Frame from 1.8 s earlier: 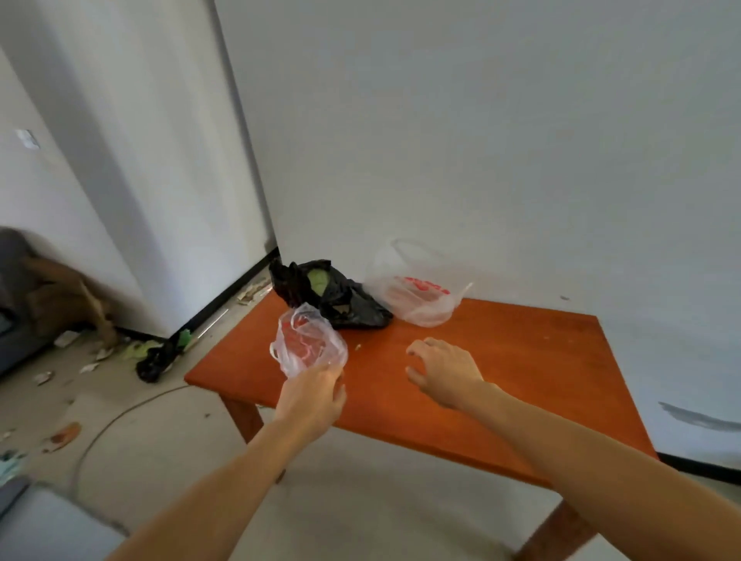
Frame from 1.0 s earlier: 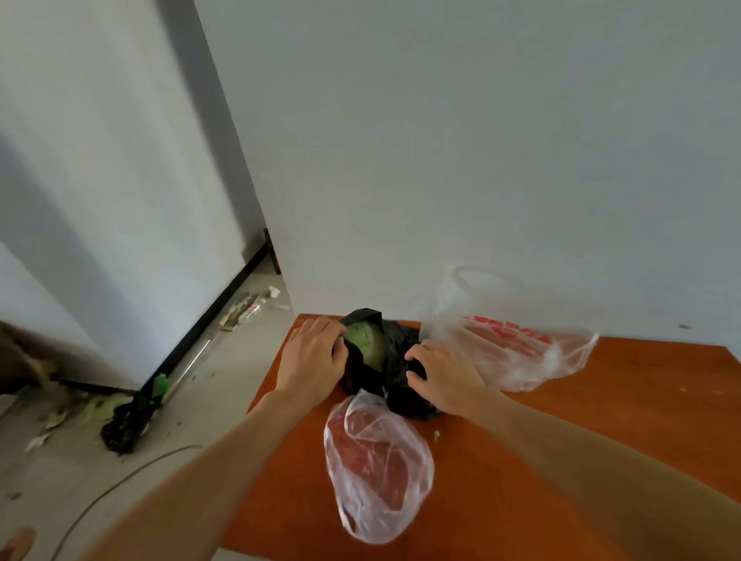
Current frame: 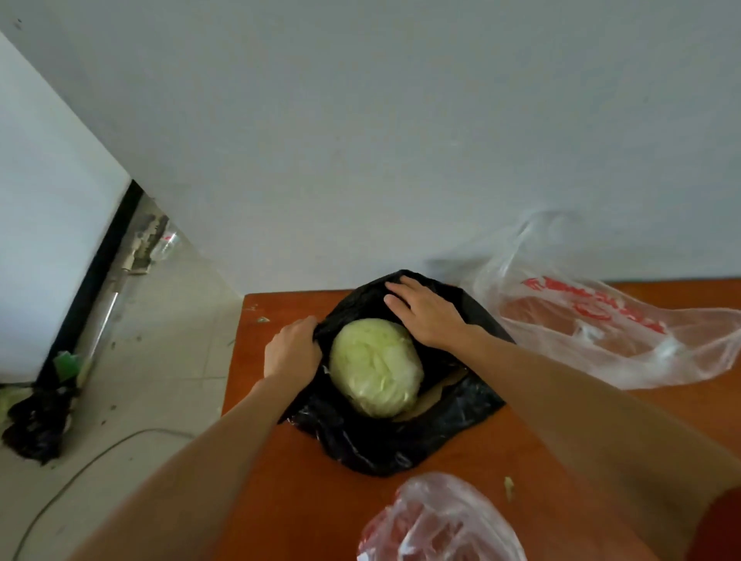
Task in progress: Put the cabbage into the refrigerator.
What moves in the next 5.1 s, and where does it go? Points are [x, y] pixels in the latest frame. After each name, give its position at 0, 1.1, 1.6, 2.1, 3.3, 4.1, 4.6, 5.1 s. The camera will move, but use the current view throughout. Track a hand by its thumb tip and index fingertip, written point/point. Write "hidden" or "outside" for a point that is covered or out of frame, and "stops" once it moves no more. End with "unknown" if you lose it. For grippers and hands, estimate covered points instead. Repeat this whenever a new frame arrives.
green cabbage: [375, 367] [377, 374] [399, 390] [406, 385] hidden hidden hidden hidden
black plastic bag: [394, 382] [407, 400] [406, 426] [406, 426] [406, 426] hidden hidden hidden
left hand: [308, 340]/[315, 338] [319, 406]/[322, 381] [392, 336]/[399, 336] [393, 326]/[397, 330] unknown
right hand: [387, 296]/[387, 284] [363, 377]/[377, 322] [390, 407]/[431, 348] [395, 401]/[445, 343] unknown

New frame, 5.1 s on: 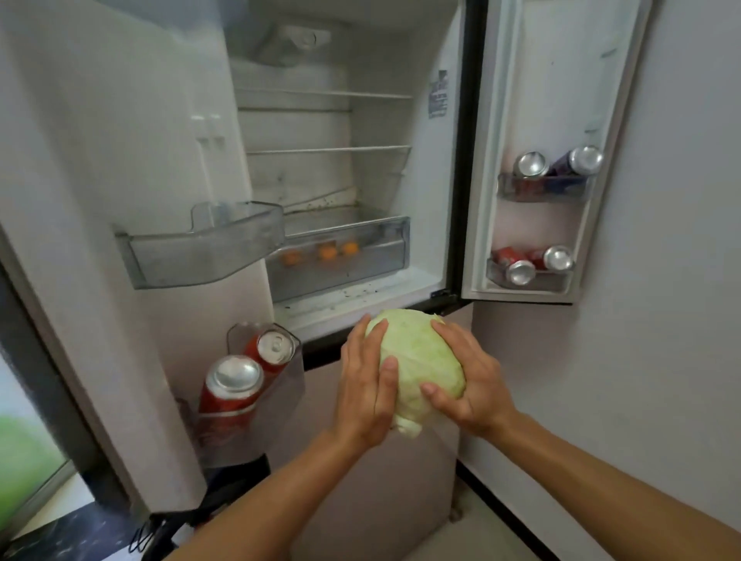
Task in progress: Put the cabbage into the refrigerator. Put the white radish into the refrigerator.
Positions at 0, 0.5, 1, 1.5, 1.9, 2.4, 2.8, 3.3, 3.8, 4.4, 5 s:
green cabbage: [415, 363] [428, 225] [393, 189] [354, 188] [346, 191] [339, 186] [349, 184] [349, 185] [349, 185] hidden hidden
left hand: [394, 355]/[389, 319] [413, 210]/[406, 200] [382, 170]/[377, 167] [340, 163]/[340, 165] [337, 166]/[336, 170] [329, 181]/[326, 177] [346, 174]/[334, 168] [335, 191]/[328, 183] [345, 258]/[335, 260] outside unknown
right hand: [423, 378]/[432, 320] [437, 222]/[438, 196] [399, 180]/[398, 166] [354, 167]/[357, 166] [354, 160]/[355, 170] [346, 205]/[347, 176] [359, 204]/[362, 179] [367, 203]/[366, 193] [360, 254]/[351, 242] [332, 547]/[317, 536] unknown

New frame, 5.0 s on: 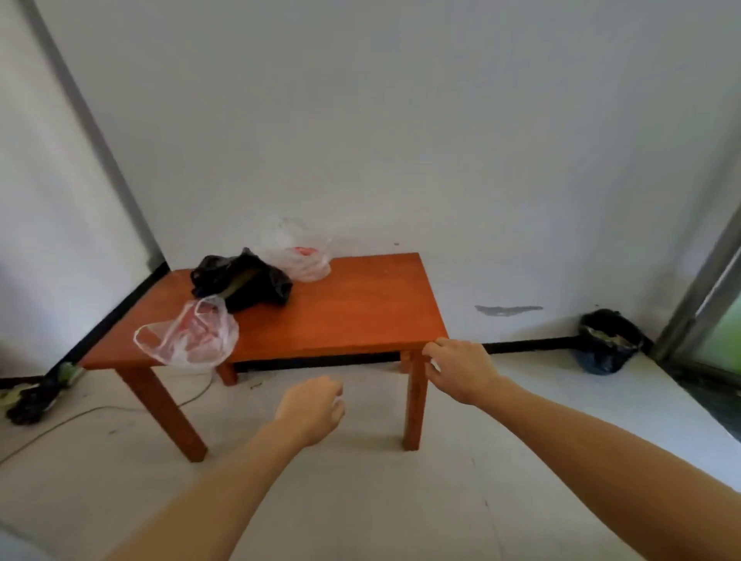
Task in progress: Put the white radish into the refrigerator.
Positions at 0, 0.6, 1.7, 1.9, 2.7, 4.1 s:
black plastic bag: [241, 281] [241, 281] [224, 251] [217, 252] [229, 279] [223, 281]
left hand: [343, 398]/[340, 394] [239, 295]/[238, 301] [216, 259]/[219, 245] [206, 265]/[206, 248] [219, 268]/[224, 270] [203, 301]/[210, 300]
right hand: [424, 357]/[423, 352] [290, 271]/[292, 270] [229, 231]/[229, 224] [225, 233]/[226, 229] [266, 266]/[266, 266] [244, 286]/[231, 279]

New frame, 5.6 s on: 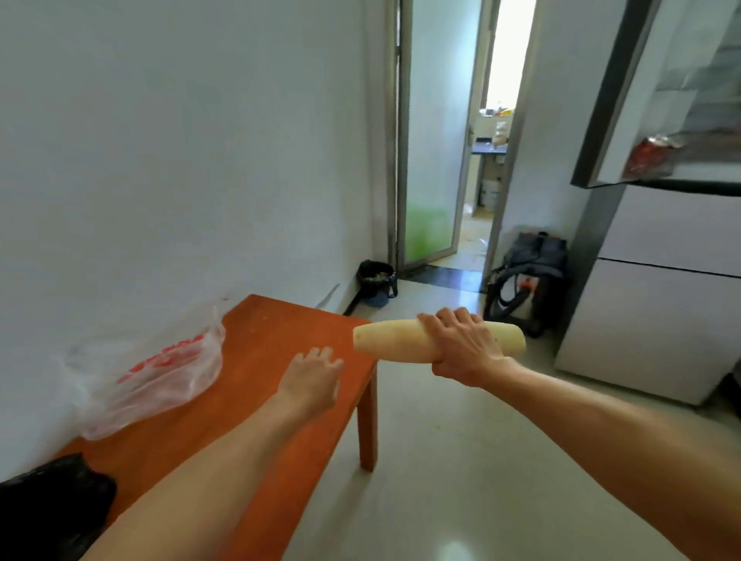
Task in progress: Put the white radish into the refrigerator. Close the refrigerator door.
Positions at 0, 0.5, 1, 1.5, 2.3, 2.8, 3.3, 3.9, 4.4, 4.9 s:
white radish: [438, 341] [647, 280] outside outside outside [690, 100] [692, 98] [699, 92] stops
left hand: [335, 375]/[338, 366] [534, 277]/[533, 274] [680, 242]/[676, 241] [729, 179]/[725, 179] [702, 112]/[694, 110] [694, 113]/[680, 112] [692, 114]/[678, 113] [723, 135]/[715, 131] [724, 148]/[720, 144] [630, 159]/[623, 158]
right hand: [435, 366]/[422, 320] [629, 295]/[636, 260] outside outside [738, 82]/outside [679, 90]/[681, 89] [685, 86]/[690, 87] outside outside [669, 148]/[665, 139]

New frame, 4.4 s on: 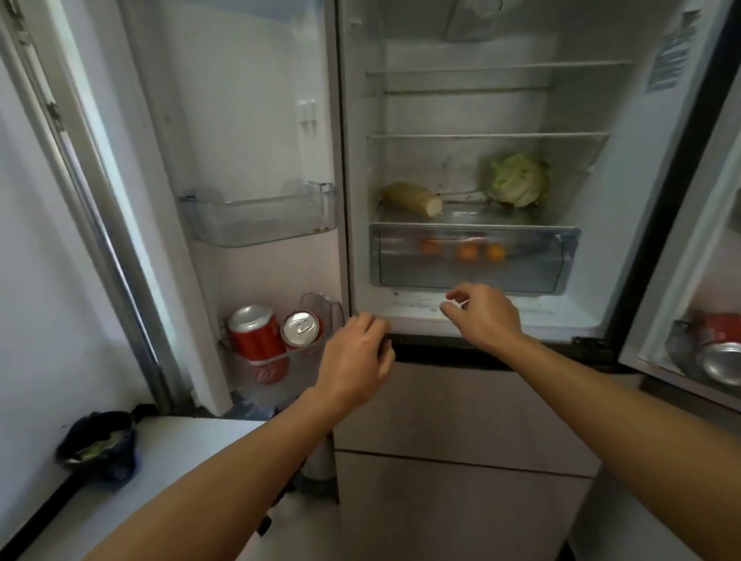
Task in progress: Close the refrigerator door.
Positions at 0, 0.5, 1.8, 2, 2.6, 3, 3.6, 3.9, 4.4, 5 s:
left refrigerator door with torn white paper: [237, 197] [237, 197] [381, 168] [387, 163] [399, 165] [399, 174] [421, 169] stops
right refrigerator door with yellow paper: [700, 278] [700, 278] [700, 278] [700, 278] [700, 278] [700, 278] [700, 278] [700, 278] outside outside
left hand: [392, 341]/[390, 328] [199, 386]/[199, 376] [392, 341]/[394, 293] [399, 306]/[398, 272] [409, 280]/[416, 249] [413, 275]/[420, 249] [582, 298]/[589, 284] outside outside [616, 268]/[616, 209]
right hand: [442, 301]/[448, 293] [263, 366]/[269, 336] [475, 332]/[489, 302] [466, 301]/[486, 258] [451, 275]/[463, 237] [453, 268]/[465, 228] [692, 288]/[710, 263] outside outside outside

